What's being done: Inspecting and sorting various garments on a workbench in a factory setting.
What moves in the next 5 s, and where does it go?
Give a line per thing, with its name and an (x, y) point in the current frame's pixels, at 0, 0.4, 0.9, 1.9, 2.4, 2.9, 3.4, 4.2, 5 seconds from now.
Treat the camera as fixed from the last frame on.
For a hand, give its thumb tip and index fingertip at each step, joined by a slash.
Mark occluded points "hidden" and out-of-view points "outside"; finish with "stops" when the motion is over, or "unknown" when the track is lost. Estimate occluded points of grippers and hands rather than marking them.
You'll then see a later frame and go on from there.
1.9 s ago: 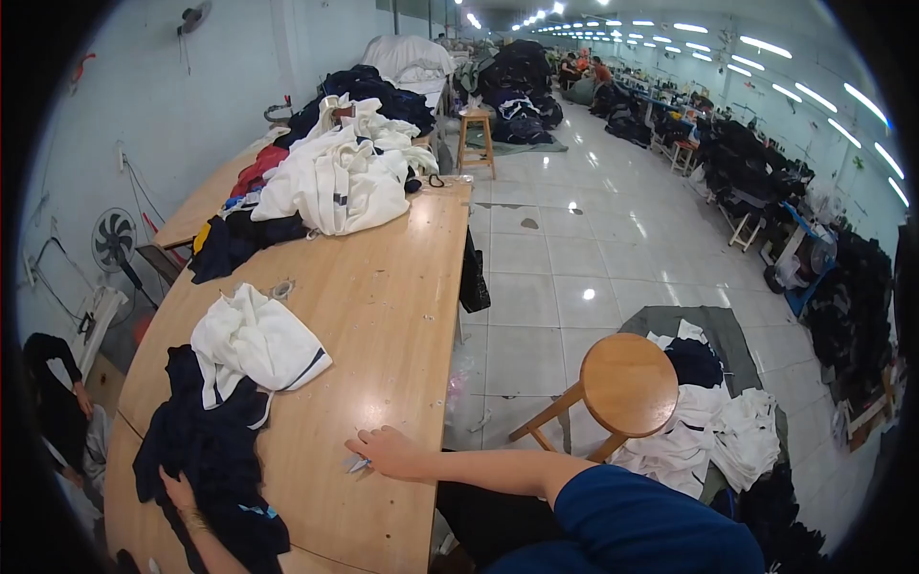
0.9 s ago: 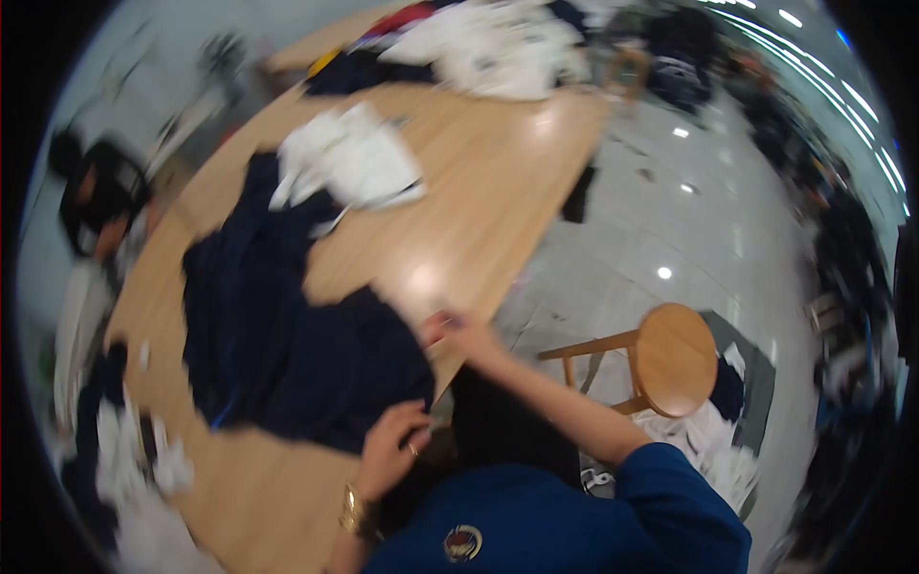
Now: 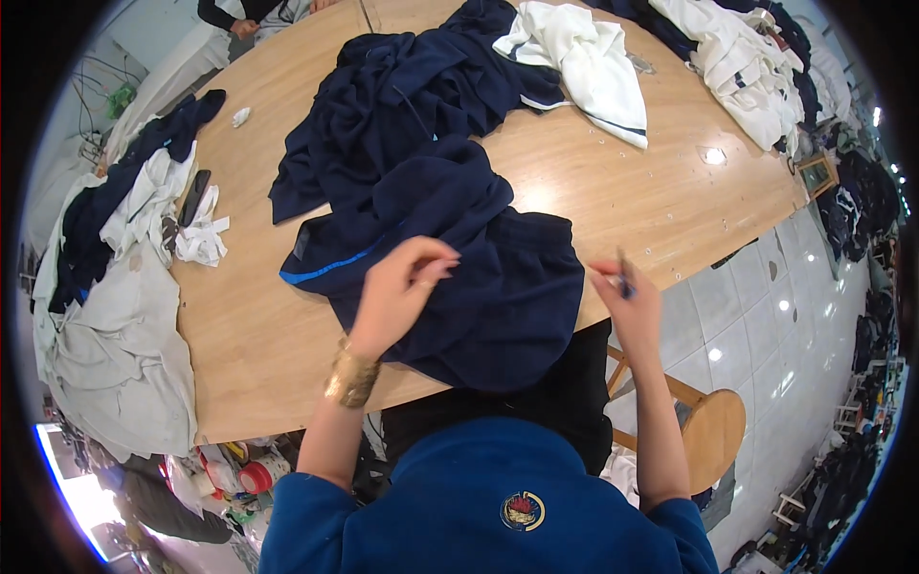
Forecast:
navy shorts with blue stripe: (459, 280) (447, 284) (495, 296) (513, 299) (519, 317) (514, 320) (515, 320) (529, 326) (537, 282)
blue-handled thread snips: (625, 277) (528, 221) (712, 189) (629, 325) (602, 344) (583, 309) (576, 307) (635, 304) (629, 347)
left hand: (446, 270)/(448, 253) (497, 233)/(492, 220) (480, 93)/(475, 81) (498, 291)/(502, 273) (554, 276)/(549, 274) (561, 288)/(554, 291) (566, 287)/(561, 291) (559, 290)/(559, 266) (588, 331)/(588, 316)
right hand: (597, 275)/(599, 265) (519, 229)/(530, 226) (661, 171)/(664, 176) (623, 320)/(624, 306) (594, 345)/(597, 330) (579, 319)/(594, 308) (578, 319)/(592, 303) (620, 309)/(628, 298) (607, 330)/(614, 320)

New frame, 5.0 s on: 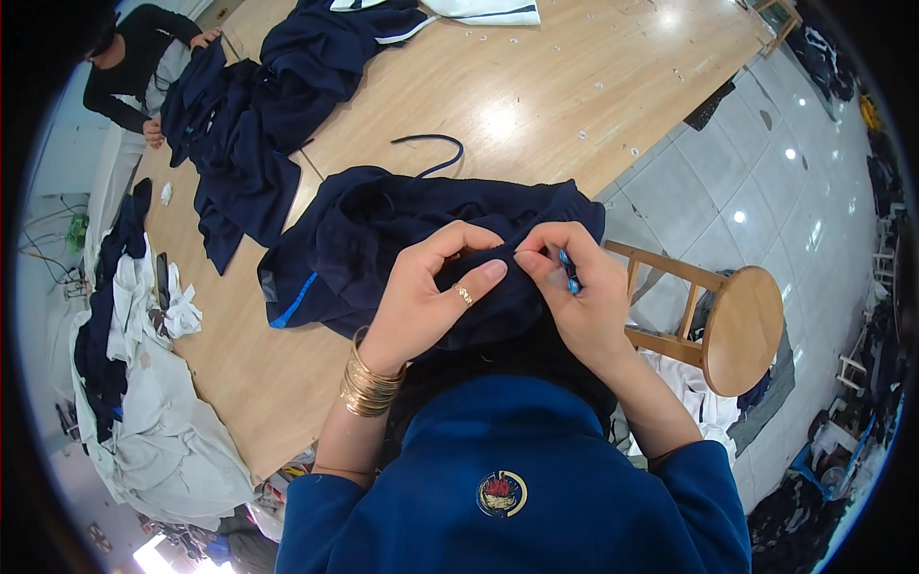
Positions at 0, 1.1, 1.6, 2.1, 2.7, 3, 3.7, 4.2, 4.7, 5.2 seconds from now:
navy shorts with blue stripe: (416, 237) (422, 236) (431, 230) (428, 252) (422, 252) (415, 263) (396, 259) (391, 261) (398, 261) (401, 263)
blue-handled thread snips: (566, 271) (565, 282) (654, 239) (628, 311) (581, 273) (573, 309) (586, 343) (599, 306) (573, 270) (564, 300)
left hand: (500, 269)/(499, 249) (494, 286)/(500, 265) (474, 286)/(483, 267) (466, 271)/(472, 252) (456, 291)/(455, 276) (474, 316)/(513, 301) (381, 268)/(443, 244) (438, 282)/(450, 250) (468, 289)/(484, 257) (469, 289)/(487, 259)
right hand: (529, 258)/(532, 244) (550, 302)/(584, 270) (617, 242)/(634, 216) (560, 302)/(563, 282) (551, 296)/(545, 263) (560, 283)/(547, 257) (581, 316)/(569, 294) (540, 306)/(549, 274) (520, 289)/(525, 270) (534, 322)/(567, 273)

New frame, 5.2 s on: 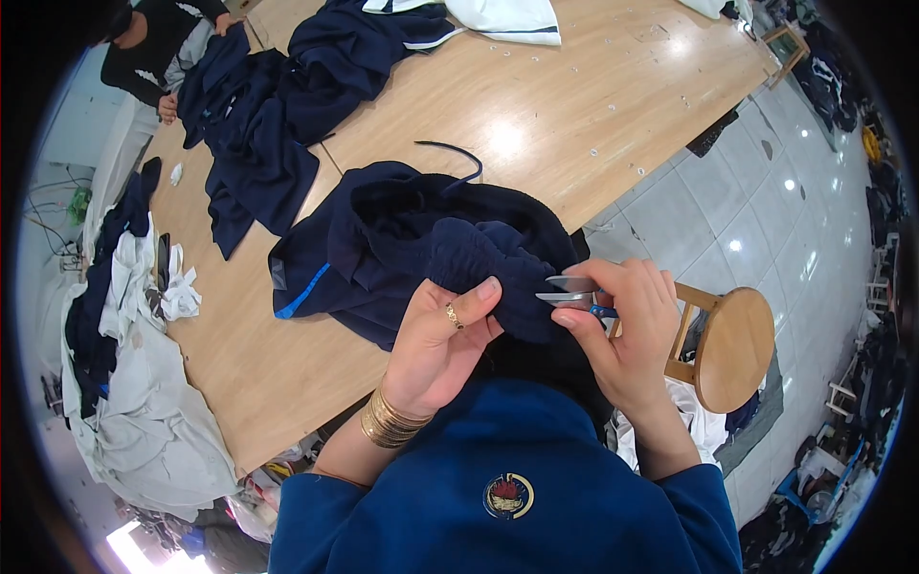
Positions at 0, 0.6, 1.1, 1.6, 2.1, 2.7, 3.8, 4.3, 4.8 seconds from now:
blue-handled thread snips: (577, 296) (561, 291) (569, 287) (569, 285) (569, 281) (569, 281) (567, 286) (587, 330) (595, 350)
left hand: (491, 280)/(508, 254) (487, 272)/(522, 269) (495, 272)/(519, 256) (500, 277)/(507, 250) (504, 279)/(506, 247) (506, 289)/(500, 248) (510, 289)/(502, 249) (494, 282)/(493, 258) (488, 271)/(489, 249)
right hand: (549, 315)/(581, 271) (542, 309)/(573, 275) (551, 302)/(580, 272) (556, 296)/(583, 272) (554, 294)/(580, 273) (560, 291)/(588, 270) (553, 299)/(580, 276) (537, 319)/(557, 261) (545, 325)/(532, 311)

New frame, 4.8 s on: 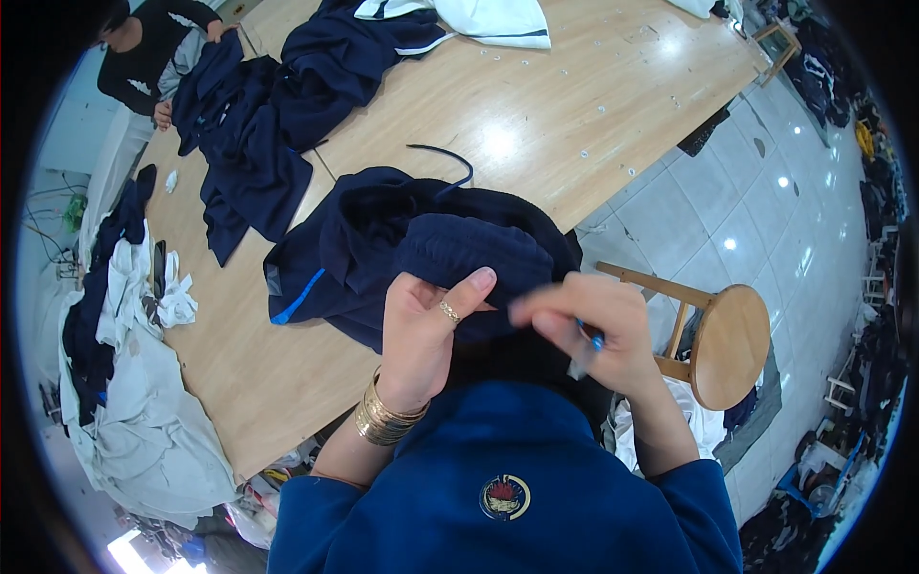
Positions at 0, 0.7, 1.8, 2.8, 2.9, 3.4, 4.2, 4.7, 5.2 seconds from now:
blue-handled thread snips: (587, 349) (616, 315) (565, 297) (565, 298) (565, 299) (557, 300) (558, 292) (563, 294) (598, 318)
left hand: (480, 273)/(481, 251) (491, 282)/(479, 242) (508, 306)/(488, 250) (509, 310)/(495, 260) (509, 310)/(494, 259) (511, 310)/(494, 256) (510, 303)/(494, 257) (498, 297)/(490, 251) (500, 296)/(494, 256)
right hand: (537, 325)/(524, 311) (569, 303)/(575, 279) (543, 320)/(576, 286) (549, 315)/(583, 288) (548, 315)/(582, 288) (539, 316)/(567, 290) (544, 304)/(572, 287) (543, 305)/(568, 290) (537, 309)/(554, 286)

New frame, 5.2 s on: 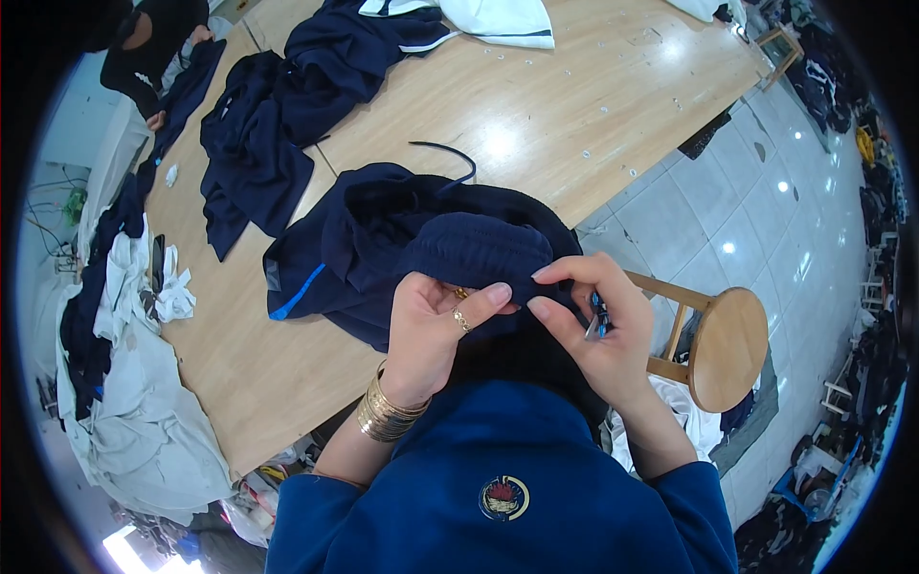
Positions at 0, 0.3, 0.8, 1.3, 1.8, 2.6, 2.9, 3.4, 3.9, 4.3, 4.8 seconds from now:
blue-handled thread snips: (597, 316) (580, 299) (565, 294) (554, 294) (575, 281) (570, 282) (567, 283) stops
left hand: (499, 293)/(494, 254) (505, 301)/(493, 258) (498, 289)/(491, 252) (497, 293)/(498, 269) (485, 272)/(500, 253) (488, 284)/(493, 260) stops
right hand: (537, 306)/(554, 283) (552, 286)/(553, 279) (538, 320)/(568, 280) (538, 308)/(565, 286) (549, 295)/(575, 271) (550, 298)/(582, 275) (558, 296)/(586, 273) (563, 294)/(587, 270) (565, 295)/(590, 273) (568, 296)/(594, 275) (570, 284)/(589, 271)

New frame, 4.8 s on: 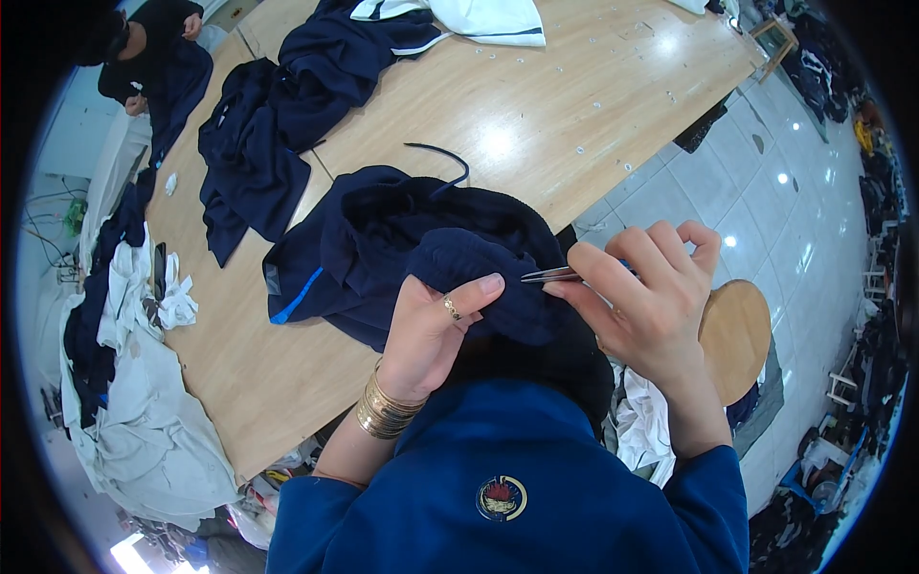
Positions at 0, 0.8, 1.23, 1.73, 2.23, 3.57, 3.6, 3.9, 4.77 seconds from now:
blue-handled thread snips: (559, 276) (596, 309) (603, 295) (565, 282) (557, 279) (557, 286) (557, 286) (561, 284) (619, 277)
left hand: (485, 282)/(489, 261) (488, 282)/(490, 261) (501, 286)/(493, 265) (490, 276)/(492, 262) (491, 279)/(491, 259) (479, 271)/(507, 255) (481, 270)/(509, 254) (493, 268)/(509, 256) (369, 228)/(427, 213)
right hand: (567, 279)/(585, 265) (538, 309)/(560, 270) (558, 289)/(564, 269) (544, 302)/(572, 275) (543, 291)/(572, 269) (537, 301)/(564, 280) (537, 300)/(564, 279) (541, 294)/(566, 279) (579, 283)/(578, 286)

